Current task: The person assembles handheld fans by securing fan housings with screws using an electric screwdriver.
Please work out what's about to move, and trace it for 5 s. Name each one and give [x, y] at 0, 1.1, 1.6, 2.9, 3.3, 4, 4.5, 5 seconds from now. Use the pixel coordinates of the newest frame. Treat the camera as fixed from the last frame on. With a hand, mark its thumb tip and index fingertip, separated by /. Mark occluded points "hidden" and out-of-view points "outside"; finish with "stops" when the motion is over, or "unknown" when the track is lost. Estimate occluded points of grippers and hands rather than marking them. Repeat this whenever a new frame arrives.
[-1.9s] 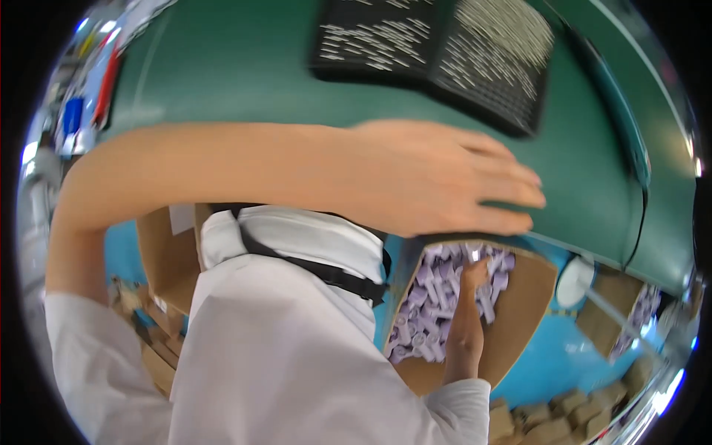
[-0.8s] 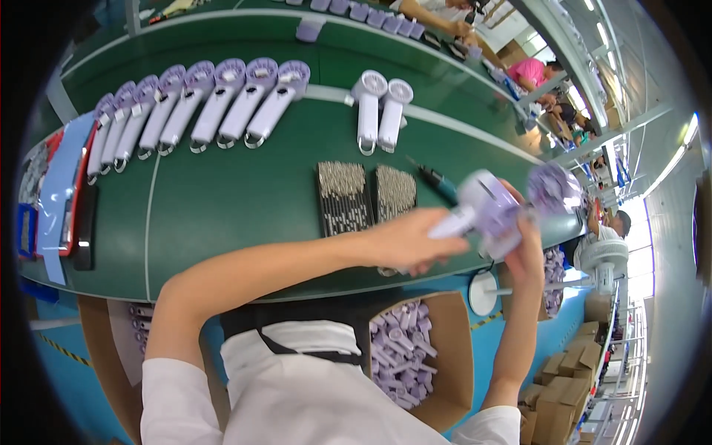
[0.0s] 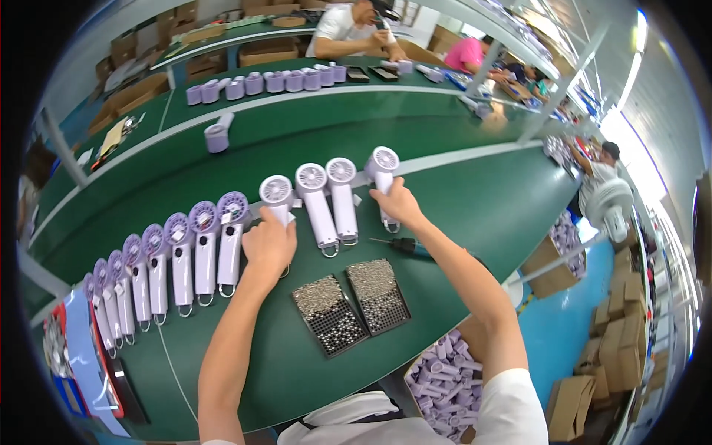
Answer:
lavender handheld fan: [279, 214] [296, 220] stops
lavender handheld fan: [385, 185] [373, 196] stops
lavender handheld fan with loose wires: [219, 133] [219, 133] [194, 137] [218, 298] [274, 334] [266, 320] stops
teal electric screwdriver: [416, 248] [416, 248] [416, 248] [416, 248] [416, 248] [430, 252] [420, 251] [425, 256]
left hand: [292, 223]/[264, 214] [155, 169]/[142, 170] [192, 144]/[172, 139] [265, 324]/[272, 308] [285, 363]/[283, 341] [266, 342]/[248, 353] [176, 254]/[155, 225] [160, 238]/[143, 218]
right hand: [371, 191]/[393, 186] [396, 205]/[396, 200] [375, 215]/[379, 206] [291, 332]/[276, 323] [429, 255]/[442, 234] [413, 258]/[426, 241] [413, 257]/[424, 240] [419, 260]/[431, 244]

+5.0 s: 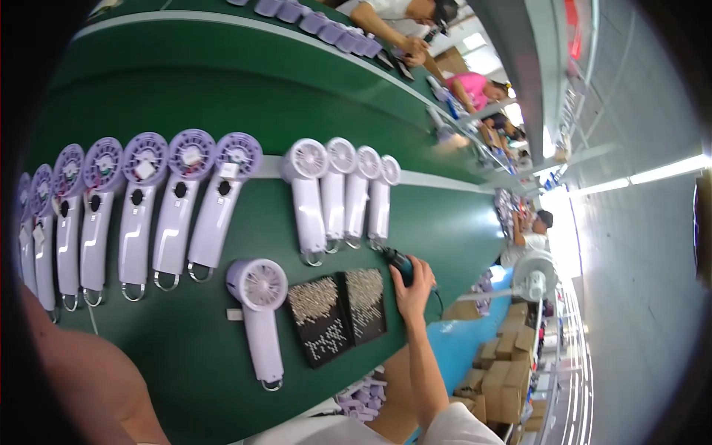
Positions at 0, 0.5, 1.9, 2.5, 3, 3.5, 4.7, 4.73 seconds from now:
lavender handheld fan with loose wires: [259, 318] [259, 318] [259, 318] [259, 318] [259, 318] [267, 310] [269, 295] [271, 296]
teal electric screwdriver: [407, 270] [409, 268] [413, 271] [425, 304] [475, 330] [471, 300] [400, 364] [400, 364]
left hand: [160, 192]/[132, 135] [111, 122]/[86, 78] [226, 165]/[195, 99] [408, 302]/[424, 284] [421, 322]/[434, 302] [273, 338]/[245, 343] [290, 329]/[262, 296] [291, 330]/[264, 297]
right hand: [394, 270]/[410, 259] [398, 269]/[413, 259] [401, 269]/[418, 262] [410, 297]/[428, 286] [490, 326]/[485, 298] [467, 283]/[468, 276] [399, 353]/[400, 329] [398, 354]/[399, 330]

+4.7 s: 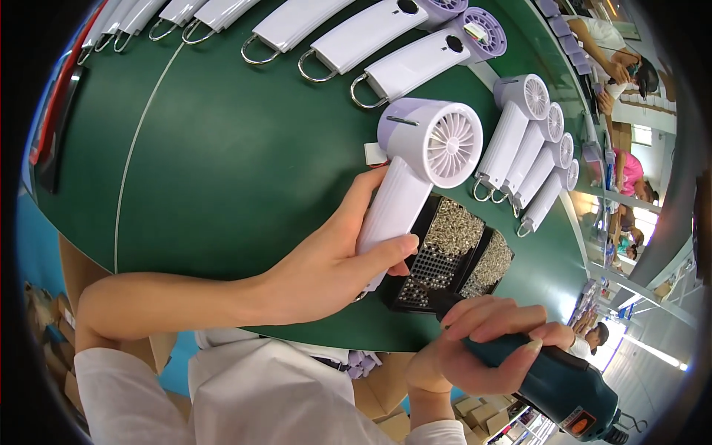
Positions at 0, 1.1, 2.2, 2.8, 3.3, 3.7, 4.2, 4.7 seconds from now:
lavender handheld fan with loose wires: [408, 186] [405, 178] [332, 268] [335, 268] [335, 268] [335, 270] [333, 267] [335, 264]
teal electric screwdriver: [534, 369] [477, 394] [531, 364] [527, 365] [530, 363] [540, 375] [539, 374] [536, 364]
left hand: [412, 238]/[397, 182] [414, 233]/[400, 183] [272, 293]/[319, 267] [274, 291]/[354, 278] [278, 292]/[355, 279] [276, 291]/[358, 280] [274, 287]/[354, 274] [277, 289]/[356, 274]
right hand: [539, 355]/[541, 327] [498, 438]/[523, 401] [547, 345]/[550, 328] [546, 352]/[549, 329] [550, 349]/[551, 328] [567, 369]/[574, 341] [561, 358]/[570, 332] [553, 345]/[554, 322]

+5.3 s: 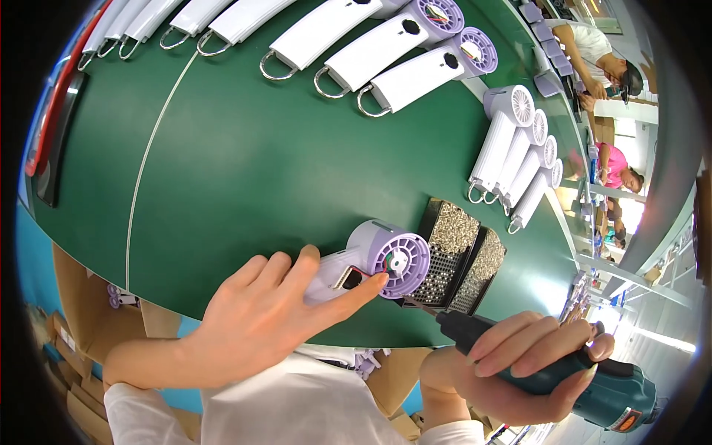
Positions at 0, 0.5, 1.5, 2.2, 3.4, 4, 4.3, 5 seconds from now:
lavender handheld fan with loose wires: [356, 267] [365, 267] [354, 256] [344, 259] [349, 262] [349, 265] [334, 269] [334, 269]
teal electric screwdriver: [558, 373] [507, 399] [568, 366] [550, 349] [539, 347] [540, 357] [528, 397] [502, 407]
left hand: [296, 295]/[375, 276] [300, 296]/[374, 274] [289, 290]/[369, 273] [284, 288]/[357, 269] [288, 289]/[364, 273] [303, 296]/[368, 277] [378, 340]/[397, 319] [378, 336]/[379, 324]
right hand: [591, 386]/[601, 341] [504, 392]/[524, 360] [565, 343]/[561, 328] [539, 323]/[539, 310] [542, 329]/[543, 311] [551, 346]/[555, 326] [568, 418]/[578, 391] [561, 441]/[543, 422]

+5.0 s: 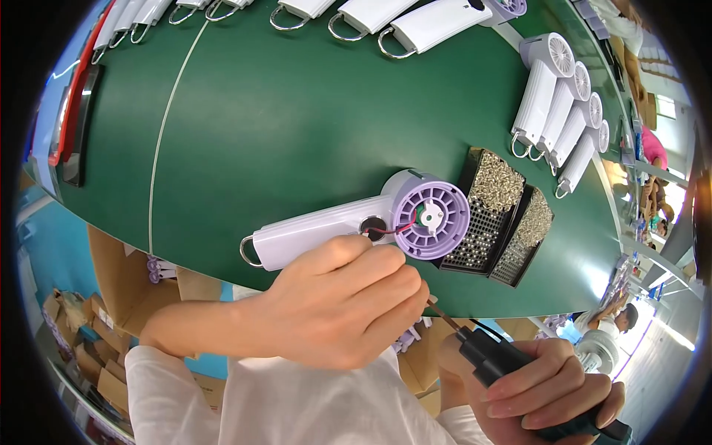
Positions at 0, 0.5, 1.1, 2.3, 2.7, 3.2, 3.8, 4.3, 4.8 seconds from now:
lavender handheld fan with loose wires: [365, 222] [365, 222] [383, 233] [380, 220] [380, 169] [359, 149] stops
lavender handheld fan: hidden hidden hidden hidden hidden hidden hidden [653, 123] [592, 188]
teal electric screwdriver: [540, 398] [542, 411] [604, 355] [597, 373] [590, 396] [595, 274] [605, 279] [611, 290] [607, 285]
left hand: [413, 300]/[413, 286] [415, 297]/[404, 290] [341, 257]/[409, 237] [339, 250]/[406, 221] [332, 213]/[391, 170] outside unknown
right hand: outside/[580, 424] outside/[633, 414] [641, 414]/[676, 334] [497, 321]/[568, 271] [587, 406]/[599, 351] [611, 272]/[611, 258] [613, 263]/[611, 253] [621, 271]/[619, 262] [621, 258]/[619, 252]

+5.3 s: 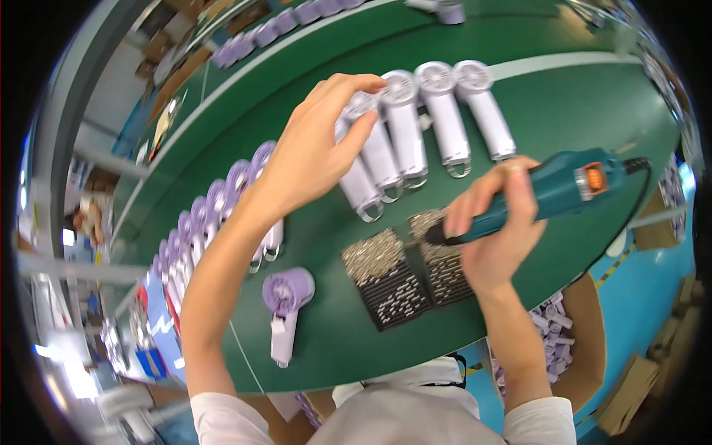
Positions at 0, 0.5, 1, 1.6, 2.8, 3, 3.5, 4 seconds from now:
lavender handheld fan with loose wires: [286, 313] [292, 316] [322, 314] [325, 317] [317, 323] stops
teal electric screwdriver: [532, 197] [495, 263] [395, 325] [394, 329] [452, 263] [496, 276] [509, 276] [507, 286]
left hand: [366, 120]/[373, 86] [304, 345]/[268, 317] [318, 345]/[316, 319] [321, 347]/[322, 320] [416, 348]/[399, 321] [409, 345]/[400, 321] [401, 358]/[393, 335] [331, 348]/[305, 315]
right hand: [510, 168]/[501, 160] [532, 270]/[497, 187] [377, 300]/[391, 267] [379, 306]/[393, 277] [443, 228]/[434, 199] [505, 245]/[493, 215] [502, 240]/[500, 229] [508, 253]/[500, 223]

